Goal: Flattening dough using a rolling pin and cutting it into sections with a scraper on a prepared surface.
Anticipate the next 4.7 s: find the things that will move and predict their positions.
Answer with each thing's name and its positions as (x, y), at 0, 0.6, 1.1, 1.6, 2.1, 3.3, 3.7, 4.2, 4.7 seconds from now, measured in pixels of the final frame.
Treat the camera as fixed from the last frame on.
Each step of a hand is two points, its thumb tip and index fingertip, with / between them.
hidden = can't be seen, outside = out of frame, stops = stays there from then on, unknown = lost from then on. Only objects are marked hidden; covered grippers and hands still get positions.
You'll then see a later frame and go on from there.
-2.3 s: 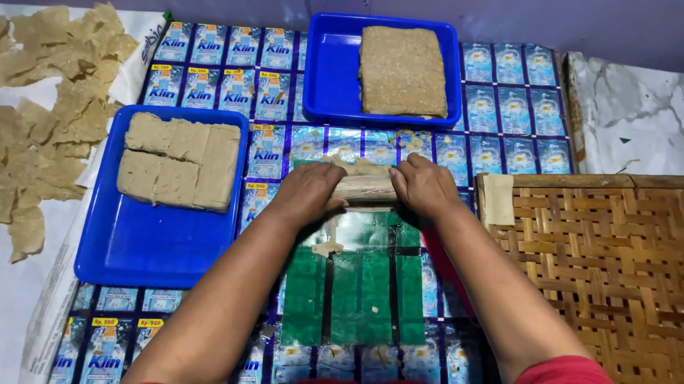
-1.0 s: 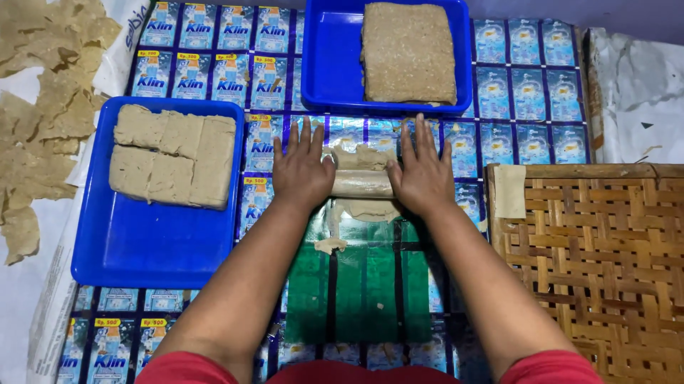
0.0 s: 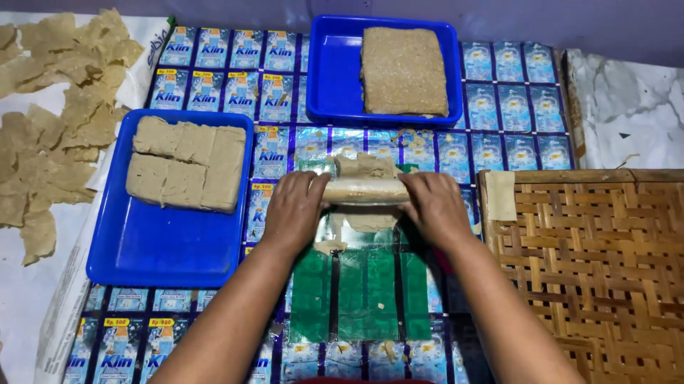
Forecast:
plastic-wrapped rolling pin: (364, 192) (364, 174) (362, 189) (362, 187) (362, 189) (360, 222) (359, 191) (358, 217) (359, 249)
left hand: (328, 204)/(328, 173) (330, 182)/(335, 155) (337, 164)/(331, 151) (331, 167)/(327, 146) (325, 159)/(315, 128) (330, 227)/(324, 198) (326, 160)/(318, 137) (336, 220)/(328, 190) (333, 258)/(327, 228)
right hand: (402, 208)/(401, 175) (394, 189)/(390, 160) (387, 155)/(392, 136) (387, 158)/(395, 137) (388, 147)/(399, 125) (386, 226)/(408, 193) (385, 155)/(399, 129) (381, 217)/(393, 185) (383, 259)/(394, 225)

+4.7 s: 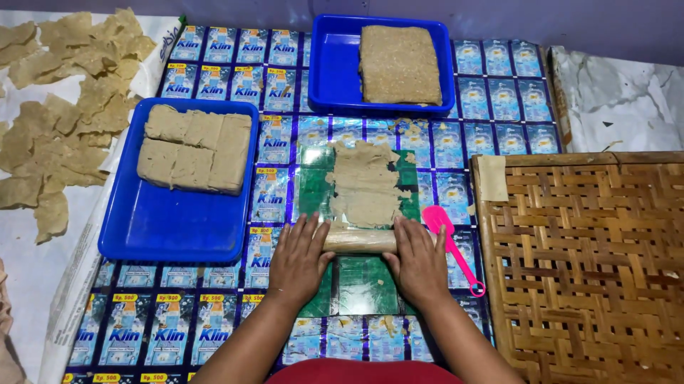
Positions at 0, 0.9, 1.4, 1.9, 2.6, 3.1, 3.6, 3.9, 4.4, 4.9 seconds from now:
plastic-wrapped rolling pin: (360, 241) (358, 200) (358, 227) (361, 172) (357, 193) (357, 211) (357, 175) (354, 194) (355, 225) (359, 185)
left hand: (334, 250)/(328, 221) (324, 167)/(320, 148) (327, 236)/(326, 208) (345, 171)/(331, 145) (335, 186)/(330, 163) (329, 223)/(326, 193) (328, 148)/(317, 123) (327, 187)/(324, 164) (324, 260)/(319, 224) (343, 172)/(328, 146)
right hand: (384, 252)/(394, 217) (381, 165)/(393, 147) (385, 242)/(389, 208) (387, 153)/(392, 137) (379, 182)/(398, 158) (379, 222)/(400, 189) (379, 140)/(393, 116) (378, 185)/(390, 157) (382, 254)/(398, 218) (381, 165)/(395, 143)

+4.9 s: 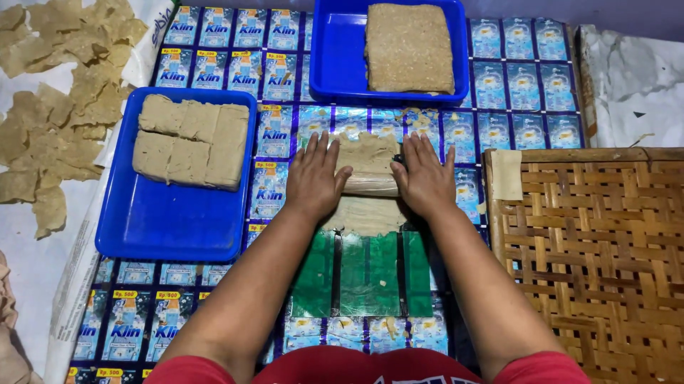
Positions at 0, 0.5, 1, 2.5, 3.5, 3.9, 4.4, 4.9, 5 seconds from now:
plastic-wrapped rolling pin: (370, 185) (327, 172) (307, 178) stops
pink plastic scraper: (458, 241) (458, 240) (436, 260) (383, 226) (323, 235) (340, 216) (447, 207) (430, 198) (424, 198)
left hand: (353, 172)/(337, 144) (313, 217)/(294, 199) (305, 225)/(288, 204) (302, 227)/(289, 208) stops
right hand: (392, 165)/(407, 141) (449, 245)/(463, 225) (421, 246)/(428, 244) (391, 212)/(401, 206) (345, 222)/(354, 214) (365, 207)/(374, 203) (451, 200)/(451, 201) (430, 185)/(430, 191) (424, 184)/(425, 190)

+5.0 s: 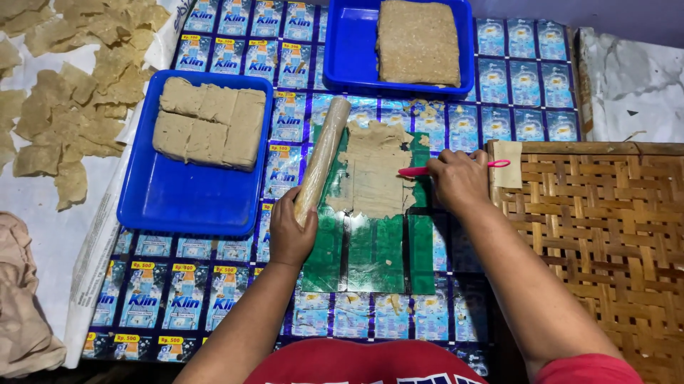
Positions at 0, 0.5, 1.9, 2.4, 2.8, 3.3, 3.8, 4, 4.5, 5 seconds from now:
pink plastic scraper: (442, 170) (411, 168) (423, 204) (395, 208) (415, 241) (421, 242) (436, 208) (445, 198) (394, 240) (411, 242)
left hand: (313, 209)/(302, 190) (312, 209)/(301, 191) (313, 210)/(301, 192) (312, 210)/(301, 191) (314, 210)/(302, 190) (314, 210)/(303, 191) (315, 211)/(303, 192) (315, 212)/(304, 194) (313, 211)/(302, 193) (342, 233)/(341, 206)
right hand: (434, 170)/(435, 176) (399, 172)/(404, 173) (415, 207)/(414, 208) (386, 210)/(388, 210) (412, 237)/(416, 246) (421, 251)/(411, 228) (432, 211)/(421, 195) (444, 198)/(443, 192) (395, 242)/(396, 242) (413, 251)/(402, 240)

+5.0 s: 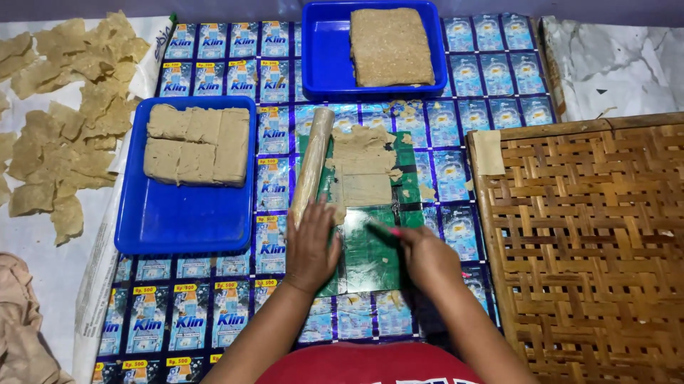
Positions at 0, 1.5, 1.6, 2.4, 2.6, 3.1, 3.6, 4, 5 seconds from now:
pink plastic scraper: (404, 236) (415, 179) (413, 182) (426, 188) (437, 215) (420, 205) (420, 215) stops
thin rectangular dough piece: (366, 190) (366, 190) (366, 190) (366, 190) (366, 190) (378, 189) (352, 180) (368, 191) (524, 118)
left hand: (335, 233)/(332, 206) (339, 226)/(329, 204) (339, 225)/(329, 204) (339, 225)/(330, 204) (350, 226)/(339, 202) (394, 211)/(379, 182) (349, 180)/(346, 178) (354, 184)/(352, 182) (380, 246)/(384, 229)
right hand: (407, 244)/(395, 235) (416, 183)/(420, 188) (415, 186)/(419, 191) (423, 185)/(427, 191) (434, 215)/(439, 224) (415, 202)/(420, 209) (423, 216)/(429, 218) (413, 186)/(388, 191) (536, 134)/(545, 126)

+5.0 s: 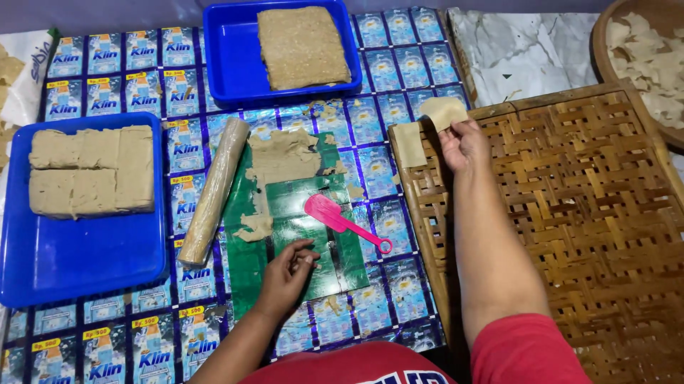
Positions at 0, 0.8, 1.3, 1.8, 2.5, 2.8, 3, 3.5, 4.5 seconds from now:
pink plastic scraper: (344, 222) (344, 222) (344, 222) (339, 226) (294, 253) (292, 207) (306, 192) (342, 198) (311, 130)
thin rectangular dough piece: (442, 112) (441, 139) (437, 141) (434, 148) stops
left hand: (310, 260)/(313, 241) (311, 263)/(313, 244) (308, 264)/(311, 245) (248, 252)/(250, 240) (241, 251)/(227, 230) (240, 251)/(226, 229) (240, 250)/(226, 229) (239, 250)/(225, 228) (253, 172)/(250, 146)
right hand: (456, 126)/(463, 118) (451, 157)/(456, 149) (452, 163)/(459, 153) (361, 237)/(341, 219) (293, 262)/(287, 241) (289, 214)/(285, 200) (305, 199)/(309, 195) (344, 198)/(347, 198) (317, 137)/(320, 135)

